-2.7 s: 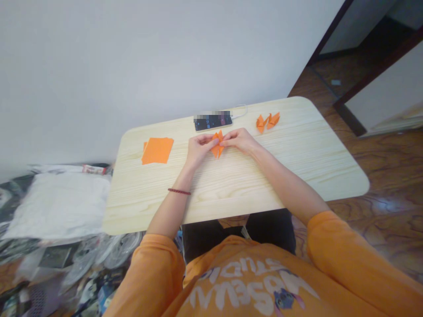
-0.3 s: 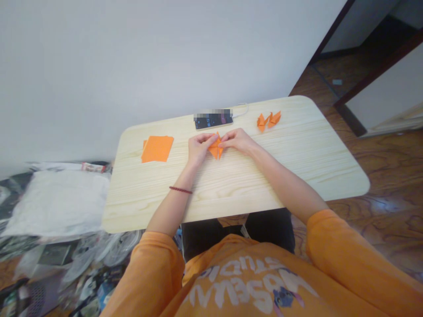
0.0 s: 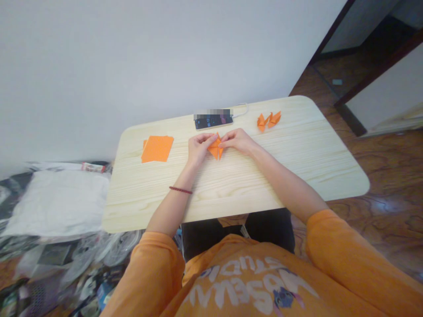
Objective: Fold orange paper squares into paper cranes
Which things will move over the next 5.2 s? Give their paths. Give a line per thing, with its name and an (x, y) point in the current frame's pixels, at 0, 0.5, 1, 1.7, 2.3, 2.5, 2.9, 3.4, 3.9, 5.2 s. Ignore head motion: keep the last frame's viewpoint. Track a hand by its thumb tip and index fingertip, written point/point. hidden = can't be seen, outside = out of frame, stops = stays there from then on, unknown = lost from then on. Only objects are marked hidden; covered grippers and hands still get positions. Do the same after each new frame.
left hand: (218, 135)/(216, 137) (217, 135)/(214, 140) (220, 139)/(216, 136) (216, 135)/(214, 135) (217, 140)/(213, 133) (217, 139)/(213, 133) (219, 142)/(214, 136) (213, 135)/(208, 135) (216, 137)/(209, 138) (217, 140)/(214, 137)
right hand: (218, 147)/(220, 145) (217, 148)/(220, 146) (217, 148)/(221, 145) (217, 148)/(219, 146) (216, 148)/(219, 146) (216, 147)/(218, 146) (217, 147)/(218, 146) (218, 138)/(219, 136) (217, 139)/(220, 135) (221, 137)/(221, 138)

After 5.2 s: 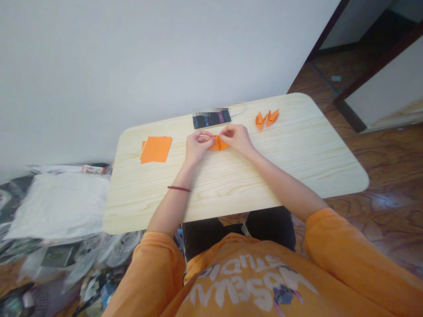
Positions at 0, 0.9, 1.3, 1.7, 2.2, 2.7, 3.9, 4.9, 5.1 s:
partly folded orange paper crane: (218, 143) (222, 140) (225, 138) (224, 144) (218, 139) (222, 141) stops
right hand: (220, 136)/(219, 138) (223, 133)/(223, 134) (225, 131)/(226, 132) (219, 137)/(218, 138) (220, 135)/(220, 127) (219, 132)/(221, 130) (218, 132)/(219, 133) (221, 130)/(222, 132) (221, 130)/(222, 133)

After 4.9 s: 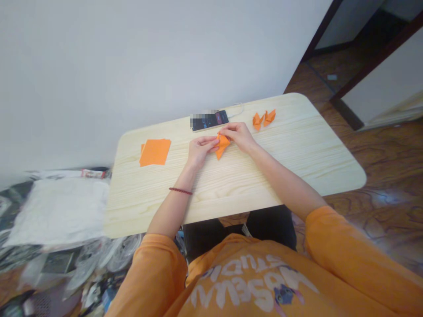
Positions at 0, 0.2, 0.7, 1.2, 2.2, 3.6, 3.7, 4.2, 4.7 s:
left hand: (220, 140)/(217, 138) (221, 142)/(217, 139) (221, 142)/(217, 138) (221, 143)/(216, 139) (220, 141)/(216, 138) (219, 141)/(208, 140) stops

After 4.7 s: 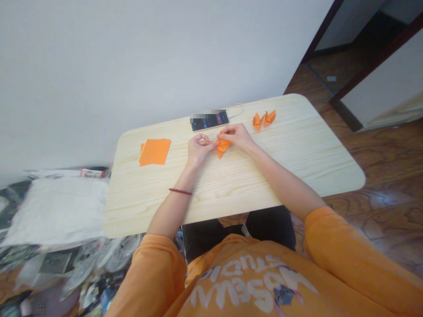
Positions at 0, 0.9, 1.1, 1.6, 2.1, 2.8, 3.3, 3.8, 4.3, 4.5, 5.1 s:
partly folded orange paper crane: (223, 144) (224, 143) (223, 145) (220, 145) (219, 145) (221, 141) (215, 137) stops
left hand: (221, 142)/(208, 141) (221, 144)/(209, 142) (221, 143)/(209, 142) (218, 138)/(208, 141) (217, 138)/(207, 140) (220, 140)/(216, 139) (214, 136)/(209, 136) (214, 137)/(209, 135) (215, 138)/(212, 138) stops
right hand: (215, 136)/(220, 138) (219, 126)/(218, 135) (217, 133)/(219, 136) (215, 133)/(217, 135) (215, 131)/(217, 134) (216, 129)/(217, 133) (214, 133)/(219, 133) (217, 132)/(215, 131) stops

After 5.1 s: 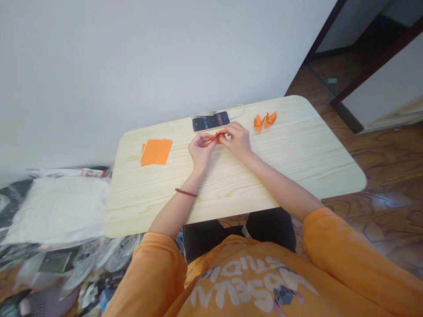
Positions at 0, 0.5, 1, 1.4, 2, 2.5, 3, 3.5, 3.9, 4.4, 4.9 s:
left hand: (219, 138)/(212, 138) (216, 136)/(207, 133) (216, 137)/(207, 132) (218, 140)/(209, 132) (218, 139)/(211, 132) (217, 140)/(210, 132) (215, 136)/(210, 134) (212, 135)/(208, 131) (210, 134)/(205, 130) stops
right hand: (221, 134)/(218, 137) (219, 125)/(216, 132) (217, 133)/(216, 135) (215, 136)/(217, 136) (215, 136)/(218, 137) (215, 136)/(218, 137) (213, 140)/(216, 141) stops

